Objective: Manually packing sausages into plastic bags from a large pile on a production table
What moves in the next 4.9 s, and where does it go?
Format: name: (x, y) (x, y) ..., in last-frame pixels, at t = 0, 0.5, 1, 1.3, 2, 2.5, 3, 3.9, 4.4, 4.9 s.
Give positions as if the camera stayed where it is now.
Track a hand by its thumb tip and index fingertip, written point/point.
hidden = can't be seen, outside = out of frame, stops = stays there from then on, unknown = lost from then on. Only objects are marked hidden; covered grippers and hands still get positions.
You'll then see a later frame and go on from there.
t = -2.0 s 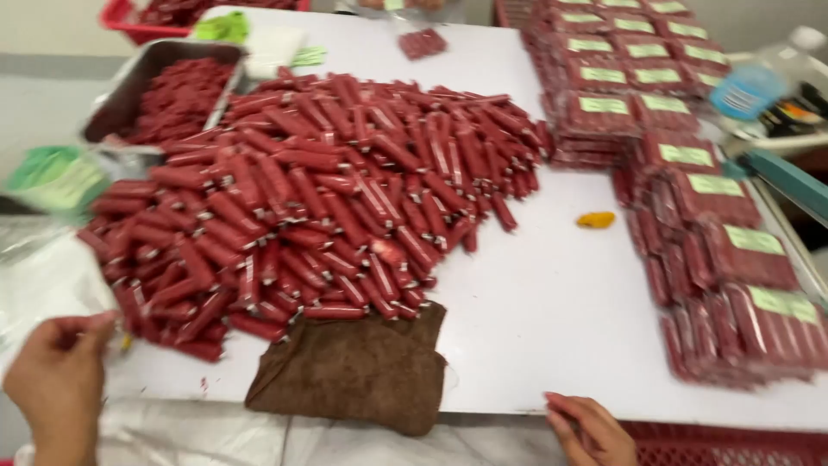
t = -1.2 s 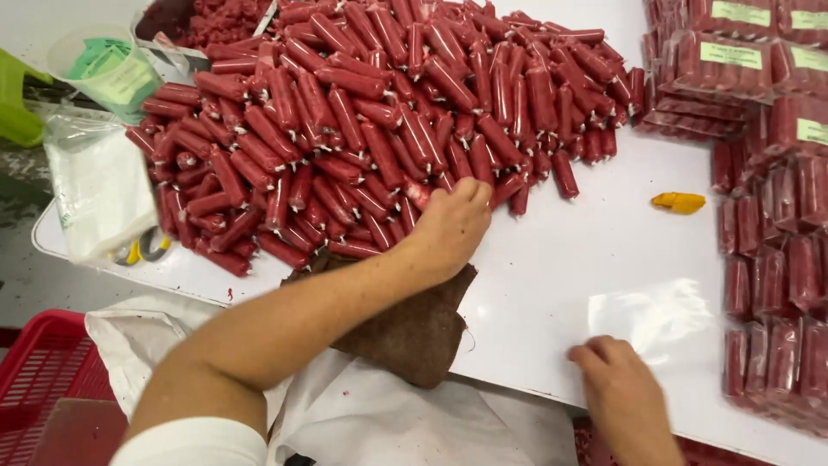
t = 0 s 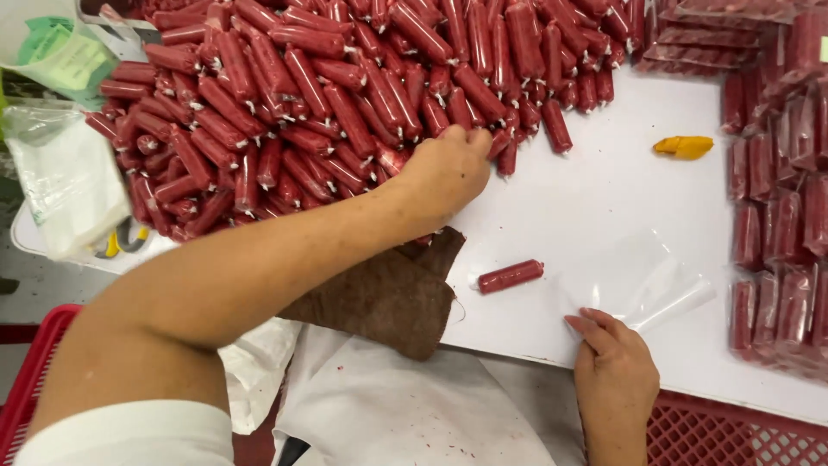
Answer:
clear plastic bag: (631, 282) (638, 280) (636, 281) (639, 281) (640, 275) (615, 281) (556, 277) (580, 279) (581, 289) (562, 290)
bunch of red sausages: (510, 276) (510, 276) (510, 276) (511, 264) (529, 287) (534, 318) (516, 358) (525, 342) (533, 319) (575, 290)
left hand: (436, 185)/(466, 177) (499, 225)/(489, 213) (467, 145)/(494, 121) (503, 252)/(533, 235) (514, 317)/(555, 278) (535, 352)/(561, 303) (503, 377)/(538, 347) (517, 358)/(551, 331) (531, 350)/(549, 271) (546, 294)/(584, 255)
right hand: (596, 346)/(570, 322) (580, 319)/(578, 308) (594, 350)/(573, 308) (585, 339)/(569, 306) (593, 345)/(588, 294) (592, 358)/(589, 290) (564, 362)/(542, 314) (574, 363)/(549, 299) (550, 348)/(547, 285) (526, 356)/(500, 346)

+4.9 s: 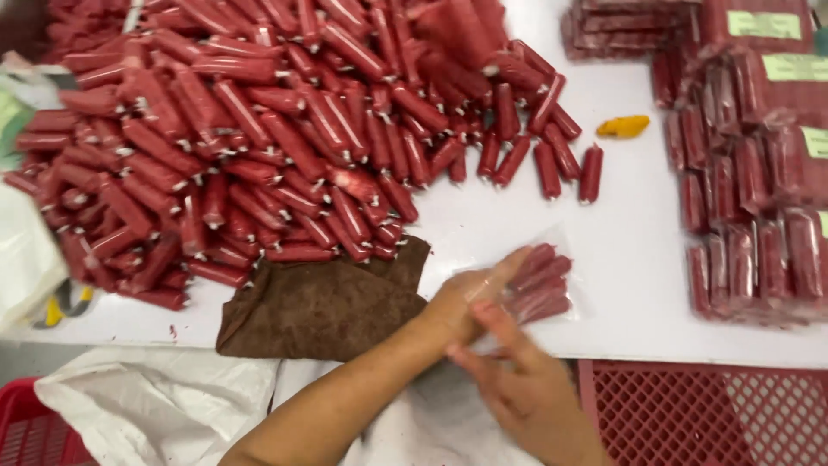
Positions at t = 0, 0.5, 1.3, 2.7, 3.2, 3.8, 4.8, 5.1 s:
clear plastic bag: (524, 287) (520, 284) (504, 271) (506, 294) (515, 290) (520, 278) (512, 283) (517, 295)
bunch of red sausages: (537, 285) (528, 287) (509, 272) (522, 299) (529, 293) (533, 269) (529, 263) (526, 274)
left hand: (510, 294)/(540, 249) (500, 309)/(529, 290) (469, 310)/(466, 247) (474, 317)/(485, 296) (471, 304)/(468, 299) (464, 281)/(468, 284) (454, 350)/(445, 362) (461, 335)/(491, 318)
right hand: (499, 358)/(472, 353) (545, 290)/(556, 272) (524, 279)/(553, 231) (551, 292)/(554, 279) (589, 278)/(565, 239) (515, 330)/(506, 261) (522, 308)/(499, 274) (539, 366)/(545, 346)

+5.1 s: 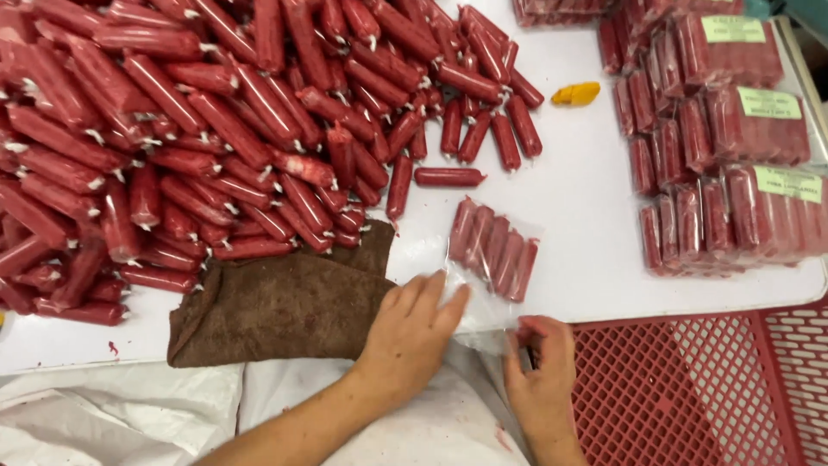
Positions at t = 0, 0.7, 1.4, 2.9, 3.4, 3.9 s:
bunch of red sausages: (493, 250) (513, 251) (514, 262) hidden hidden (512, 263)
left hand: (435, 318)/(463, 298) (495, 287)/(504, 273) (457, 323)/(423, 252) outside outside (7, 107)/(35, 104)
right hand: (513, 339)/(517, 319) (506, 354)/(501, 348) (516, 239)/(501, 215) unknown

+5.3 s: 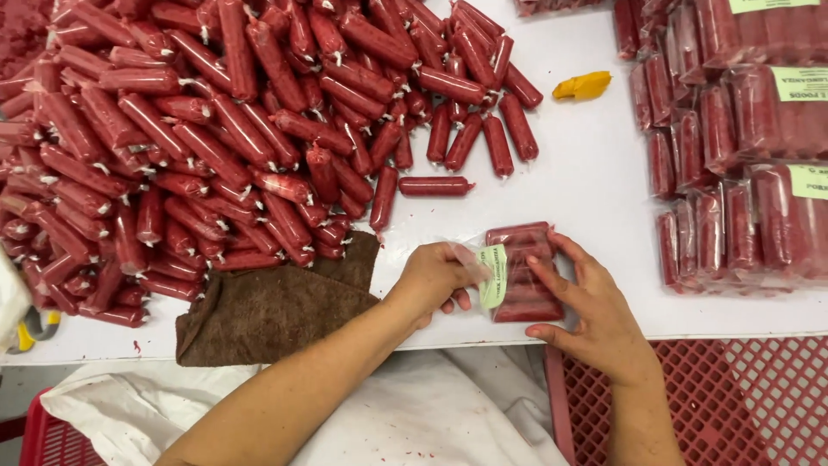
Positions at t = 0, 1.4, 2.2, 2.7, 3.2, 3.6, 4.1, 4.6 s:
clear plastic bag: (507, 274) (504, 271) (511, 269) (504, 270) (474, 287) (481, 247) (516, 300) (505, 304)
bunch of red sausages: (524, 273) (530, 271) (539, 266) (535, 268) (527, 289) (483, 267) (511, 306) (502, 317)
light green paper label: (492, 276) (474, 265) (510, 268) (530, 262) (524, 285) (477, 274) hidden hidden
left hand: (489, 270)/(473, 268) (461, 262)/(453, 262) (490, 268)/(490, 261) (460, 285)/(472, 286) (440, 326)/(439, 331) (419, 343)/(402, 205) (459, 290)/(465, 276) (461, 298)/(451, 238)
right hand: (530, 330)/(530, 263) (439, 390)/(418, 383) (534, 290)/(537, 262) (539, 280)/(541, 253) (454, 243)/(448, 234) (550, 263)/(545, 266) (564, 332)/(567, 293) (555, 310)/(603, 271)

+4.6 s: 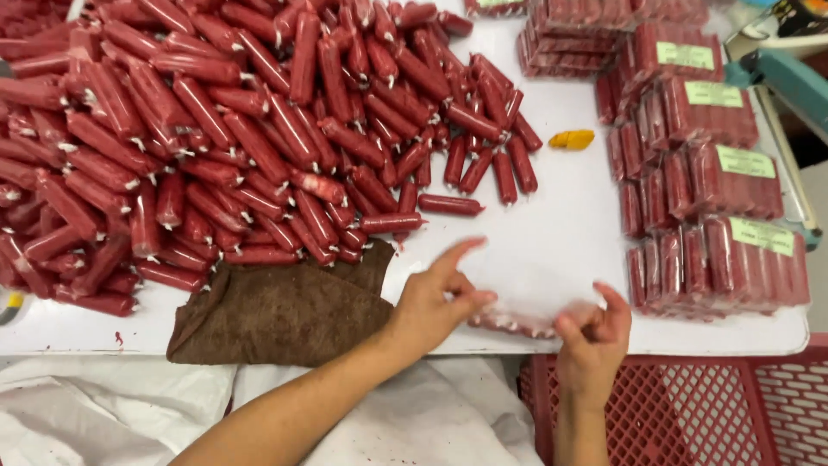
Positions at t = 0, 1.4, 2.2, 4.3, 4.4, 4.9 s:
clear plastic bag: (520, 311) (510, 307) (565, 165) hidden (562, 102) (562, 102)
bunch of red sausages: (517, 322) (510, 310) (565, 167) hidden (562, 104) (562, 104)
light green paper label: hidden hidden (583, 161) hidden (569, 94) (569, 94)
small yellow cutter: (571, 138) hidden (605, 261) (584, 262) stops
left hand: (492, 300)/(481, 248) (569, 169)/(584, 168) (570, 142)/(552, 110) outside outside outside
right hand: (559, 319)/(596, 289) (529, 327)/(552, 283) (584, 252)/(623, 230) (496, 298)/(494, 280) (504, 313)/(506, 294) (502, 313)/(499, 300)

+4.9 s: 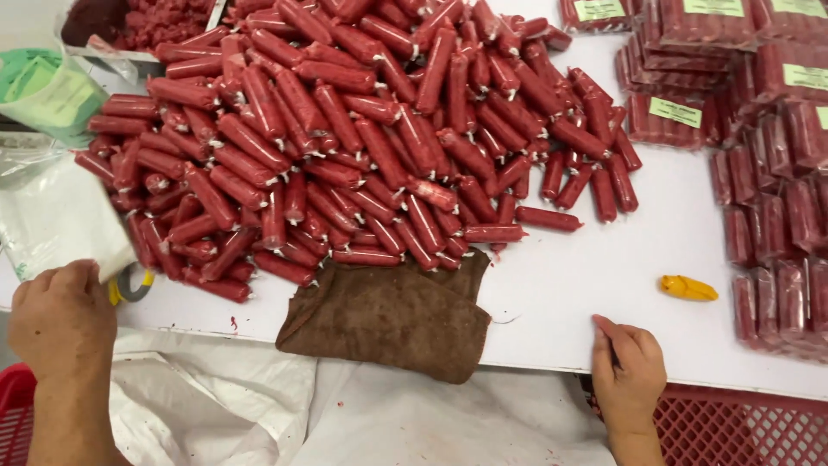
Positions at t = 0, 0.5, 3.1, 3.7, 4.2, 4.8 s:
clear plastic bag: (62, 217) (123, 242) outside (645, 292) (648, 290) (639, 292)
red sausage: (493, 233) (493, 233) (493, 233) (567, 274) (558, 276) (558, 276)
red sausage: (547, 219) (547, 219) (547, 219) (547, 219) (570, 256) (561, 243)
left hand: (89, 273)/(85, 264) (163, 281)/(155, 287) (412, 228)/(426, 206) (566, 283)/(563, 265) (565, 248)/(560, 240) (550, 249)/(570, 241)
right hand: (602, 332)/(599, 318) (619, 353)/(615, 340) (742, 371)/(750, 327) (625, 369)/(614, 353) (625, 362)/(622, 343) (624, 361)/(622, 343)

